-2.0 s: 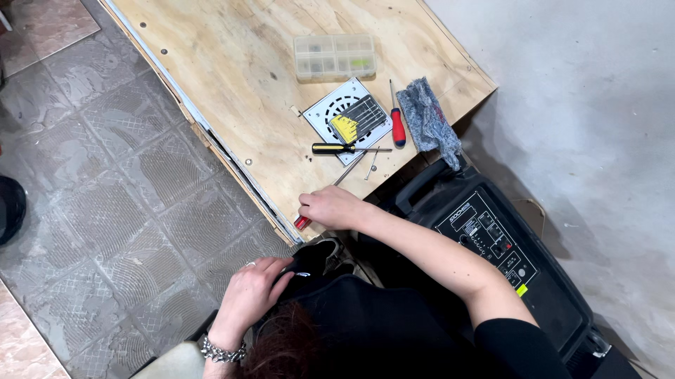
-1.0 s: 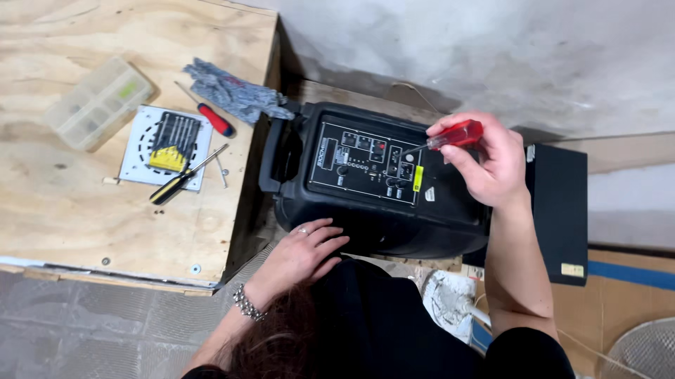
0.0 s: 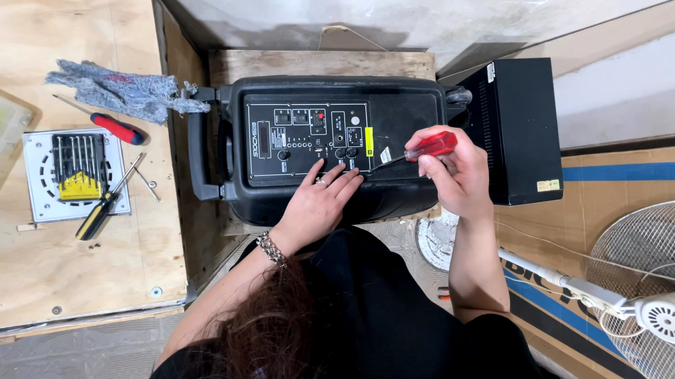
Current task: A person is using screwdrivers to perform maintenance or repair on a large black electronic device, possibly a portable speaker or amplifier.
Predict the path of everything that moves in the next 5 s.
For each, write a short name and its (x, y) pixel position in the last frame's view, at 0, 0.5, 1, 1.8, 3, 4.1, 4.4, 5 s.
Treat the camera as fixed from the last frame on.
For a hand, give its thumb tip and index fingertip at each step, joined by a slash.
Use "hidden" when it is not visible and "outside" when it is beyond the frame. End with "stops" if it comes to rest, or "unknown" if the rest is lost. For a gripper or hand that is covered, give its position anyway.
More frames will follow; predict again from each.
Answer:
long screwdriver with translucent red handle: (424, 149) (420, 146) (412, 142) (400, 143) (401, 121) (407, 119) (408, 119) (400, 122)
left hand: (337, 207)/(358, 177) (337, 208)/(359, 178) (338, 208)/(359, 178) (338, 208)/(360, 179) (364, 172)/(358, 171) (371, 173)/(364, 173) (354, 156)/(346, 155) (325, 61)/(317, 61)
right hand: (419, 154)/(415, 136) (418, 151)/(412, 135) (397, 150)/(401, 128) (384, 159)/(386, 141) (390, 143)/(384, 116) (393, 140)/(387, 114) (393, 141)/(387, 116) (388, 142)/(381, 121)

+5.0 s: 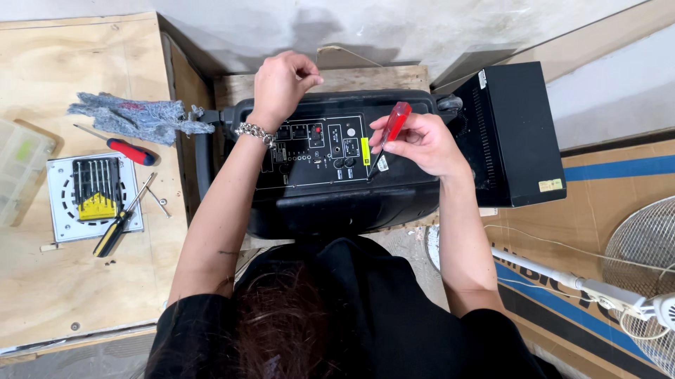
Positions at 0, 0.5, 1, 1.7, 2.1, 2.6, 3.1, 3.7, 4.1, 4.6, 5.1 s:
long screwdriver with translucent red handle: (392, 128) (393, 132) (392, 135) (393, 144) (396, 146) (403, 146) (404, 155) (405, 166) (398, 157) (404, 155) (390, 140)
left hand: (321, 78)/(313, 79) (361, 82)/(385, 57) (401, 144)/(423, 127) (401, 152)/(417, 133) (395, 142)/(425, 135) (406, 150)/(432, 140) (407, 159)/(438, 145) (405, 167)/(432, 155) (412, 160)/(420, 141) (411, 160)/(422, 143) (399, 149)/(408, 121)
right hand: (382, 147)/(374, 129) (384, 151)/(375, 131) (383, 164)/(383, 144) (386, 209)/(394, 180) stops

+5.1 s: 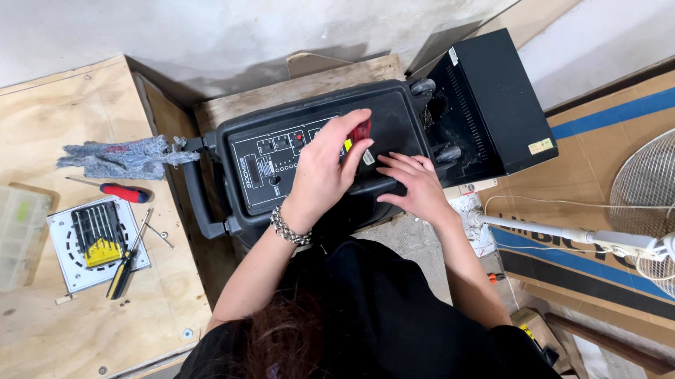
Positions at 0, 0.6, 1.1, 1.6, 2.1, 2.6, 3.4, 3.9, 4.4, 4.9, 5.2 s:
long screwdriver with translucent red handle: (360, 134) (366, 139) (372, 144) (372, 146) (372, 148) hidden hidden (365, 131) (367, 132) (365, 140) (368, 150)
left hand: (370, 140)/(372, 112) (379, 145)/(392, 125) (381, 145)/(388, 119) (383, 155)/(401, 129) (371, 147)/(395, 132) (383, 163)/(404, 160) (372, 144)/(386, 122) (365, 135)/(368, 105) (381, 139)/(380, 108) (370, 140)/(373, 113) (369, 154)/(392, 146)

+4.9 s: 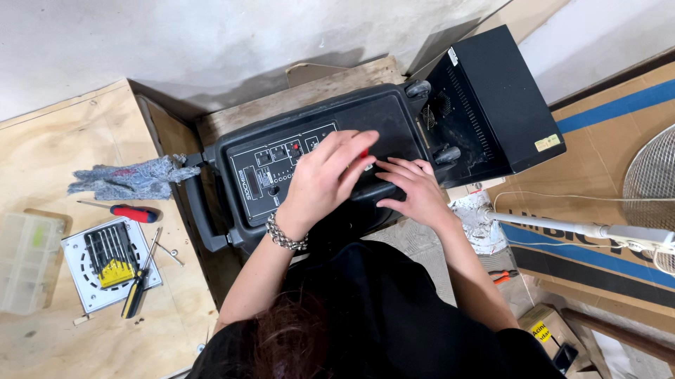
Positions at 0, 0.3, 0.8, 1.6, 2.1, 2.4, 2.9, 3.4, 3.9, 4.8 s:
long screwdriver with translucent red handle: (364, 155) (368, 166) (371, 167) (352, 150) (340, 139) (346, 150) (343, 153) (337, 150) (339, 150) (344, 154)
left hand: (370, 153)/(371, 128) (368, 169)/(391, 160) (375, 173)/(397, 158) (366, 149)/(370, 127) (353, 140)/(355, 119) (359, 163)/(370, 142) (345, 155)/(361, 128) (353, 156)/(347, 132) (355, 160)/(349, 134) (355, 162)/(351, 135)

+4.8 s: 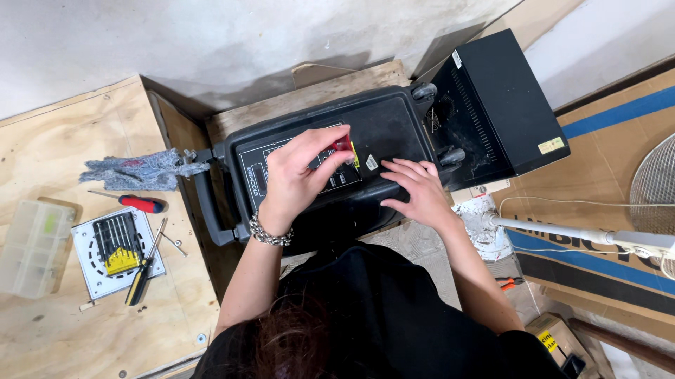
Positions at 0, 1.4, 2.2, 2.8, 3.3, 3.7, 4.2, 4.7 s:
long screwdriver with translucent red handle: (343, 145) (368, 156) (365, 151) (360, 146) (350, 151) (359, 151) (357, 150) (357, 161)
left hand: (353, 154)/(349, 127) (375, 162)/(380, 140) (370, 152)/(391, 131) (358, 145)/(378, 125) (368, 155)/(375, 127) (365, 155)/(373, 127) (358, 153)/(372, 134) (370, 165)/(373, 141)

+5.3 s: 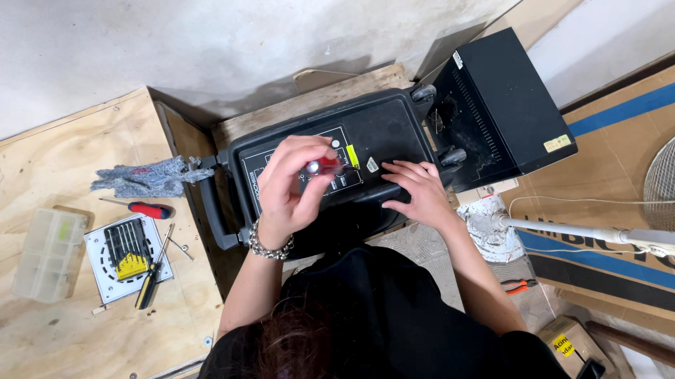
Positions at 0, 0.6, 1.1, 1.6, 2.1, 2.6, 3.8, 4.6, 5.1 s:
long screwdriver with translucent red handle: (326, 166) (275, 180) (283, 180) (283, 183) (283, 182) (283, 181) (247, 182) (242, 183) hidden
left hand: (341, 176)/(334, 155) (360, 179)/(345, 183) (359, 186)/(355, 183) (359, 188)/(357, 180) (358, 189)/(359, 180) (357, 188)/(356, 184) (320, 164)/(321, 164) (325, 158)/(324, 135) (308, 146)/(329, 118)

